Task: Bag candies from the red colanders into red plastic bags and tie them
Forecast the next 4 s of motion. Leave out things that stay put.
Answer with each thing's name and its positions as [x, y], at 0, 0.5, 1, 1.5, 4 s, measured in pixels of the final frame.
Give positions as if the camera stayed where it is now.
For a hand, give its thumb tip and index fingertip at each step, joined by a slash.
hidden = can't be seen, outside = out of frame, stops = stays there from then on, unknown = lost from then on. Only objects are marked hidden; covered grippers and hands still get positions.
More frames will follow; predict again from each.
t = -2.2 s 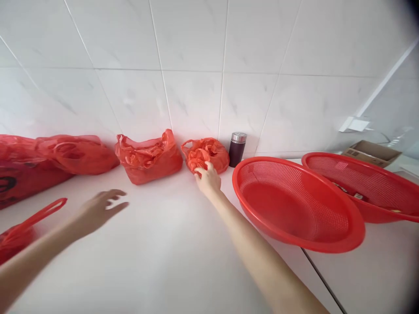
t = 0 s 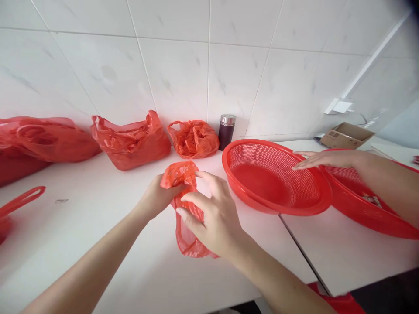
empty red plastic bag: [186, 209] [188, 191] [198, 204] [195, 204] [209, 212]
left hand: [188, 186]/[183, 188] [158, 187]/[156, 170] [187, 181]/[184, 184] [157, 183]/[156, 178] [189, 199]/[179, 187]
right hand: [188, 207]/[185, 199] [231, 198]/[218, 186] [232, 179]/[222, 177] [223, 214]/[210, 198] unknown

